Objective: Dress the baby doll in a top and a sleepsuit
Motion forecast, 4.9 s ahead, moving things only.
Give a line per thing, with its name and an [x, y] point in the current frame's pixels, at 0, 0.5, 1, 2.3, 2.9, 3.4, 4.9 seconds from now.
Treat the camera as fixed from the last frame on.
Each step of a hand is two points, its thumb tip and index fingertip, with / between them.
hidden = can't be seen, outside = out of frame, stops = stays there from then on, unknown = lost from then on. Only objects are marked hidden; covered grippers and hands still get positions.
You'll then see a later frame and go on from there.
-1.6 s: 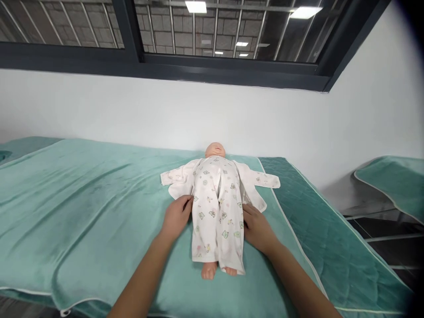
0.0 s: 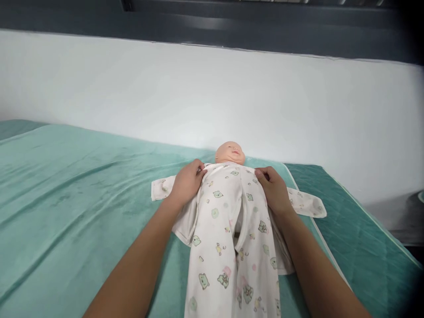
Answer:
white patterned long-sleeved baby top: [188, 212] [185, 214] [184, 213] [188, 207] [194, 219] [188, 200] [200, 203]
left hand: [205, 170]/[205, 172] [198, 187]/[212, 166] [192, 189]/[203, 186] [197, 178]/[201, 170] [202, 176]/[203, 164] [196, 254]/[204, 241] [190, 235]/[190, 233]
right hand: [255, 171]/[253, 174] [252, 172]/[252, 175] [252, 172]/[252, 175] [253, 173]/[252, 173] [261, 177]/[259, 171] [276, 275]/[265, 262] [287, 276]/[281, 277]

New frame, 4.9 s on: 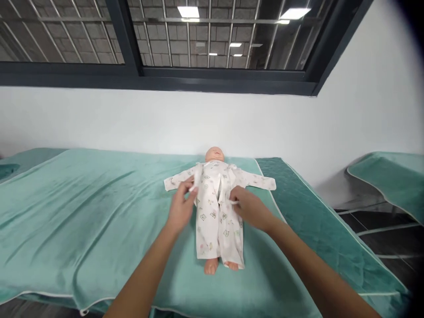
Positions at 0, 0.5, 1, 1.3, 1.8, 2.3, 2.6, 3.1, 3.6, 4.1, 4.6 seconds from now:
white patterned long-sleeved baby top: [197, 181] [208, 188] [209, 186] [213, 188] [214, 187] [216, 177] [217, 179] [218, 181] [217, 185] stops
left hand: [194, 190]/[194, 192] [196, 174]/[198, 176] [209, 157]/[211, 158] [213, 158]/[215, 160] [213, 160]/[215, 161] [217, 184]/[210, 185] [221, 195]/[217, 197] [221, 201]/[223, 206] [209, 159]/[213, 161] [213, 161]/[215, 163] [215, 158]/[216, 160]
right hand: [239, 202]/[236, 202] [240, 174]/[241, 183] [226, 157]/[226, 161] [225, 161]/[224, 165] [228, 178]/[234, 183] [228, 163]/[229, 170] [227, 162]/[228, 169] [227, 163]/[226, 165] [227, 162]/[226, 163] [220, 161]/[222, 165] [221, 157]/[218, 158]

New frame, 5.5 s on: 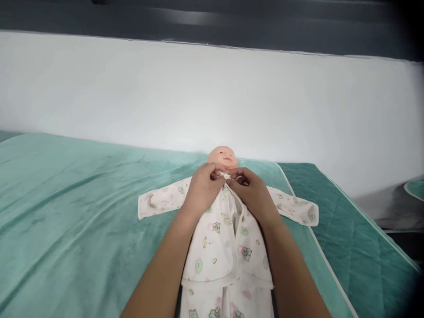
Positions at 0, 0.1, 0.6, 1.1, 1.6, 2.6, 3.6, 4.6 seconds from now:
white patterned long-sleeved baby top: [225, 225] [225, 225] [227, 223] [228, 227] [230, 227] [232, 230] [231, 232] [233, 233]
left hand: [221, 177]/[228, 173] [222, 177]/[230, 173] [221, 178]/[230, 175] [226, 195]/[227, 196] [229, 190]/[229, 194] [234, 193]/[233, 195] [228, 196]/[228, 190] [235, 232]/[232, 233]
right hand: [230, 180]/[230, 176] [234, 179]/[231, 177] [243, 181]/[229, 178] [235, 204]/[239, 202] [239, 198]/[238, 200] [242, 198]/[236, 194] [234, 209]/[233, 194] [245, 230]/[250, 240]

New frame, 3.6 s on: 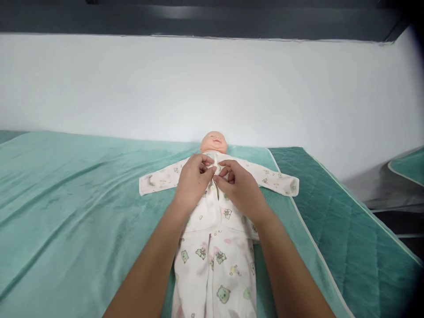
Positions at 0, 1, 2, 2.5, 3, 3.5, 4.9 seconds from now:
left hand: [213, 168]/[214, 164] [217, 192]/[214, 194] [216, 190]/[215, 190] [217, 192]/[218, 188] [211, 192]/[217, 188] [203, 179]/[221, 179] [216, 168]/[219, 153]
right hand: [217, 177]/[217, 166] [225, 191]/[229, 198] [219, 196]/[220, 190] [217, 199]/[217, 195] [221, 190]/[221, 189] [245, 172]/[243, 171] [223, 171]/[217, 160]

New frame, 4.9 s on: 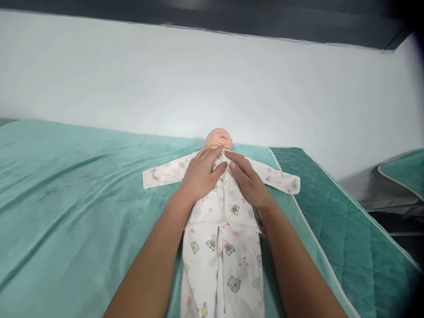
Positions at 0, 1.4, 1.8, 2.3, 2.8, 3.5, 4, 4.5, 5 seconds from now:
white patterned sleepsuit trousers: [221, 254] [221, 254] [221, 254] [221, 254] [221, 254] [221, 254] [222, 253] [224, 255] [218, 244]
left hand: [224, 163]/[227, 148] [219, 162]/[220, 156] [221, 163]/[224, 159] [220, 163]/[225, 159] [221, 164]/[226, 158] [195, 233]/[203, 219] [186, 309]/[189, 292] outside outside/[174, 300]
right hand: [232, 165]/[225, 155] [230, 163]/[224, 155] [229, 164]/[224, 154] [228, 165]/[225, 153] [229, 165]/[220, 156] [260, 281]/[256, 244] outside outside outside

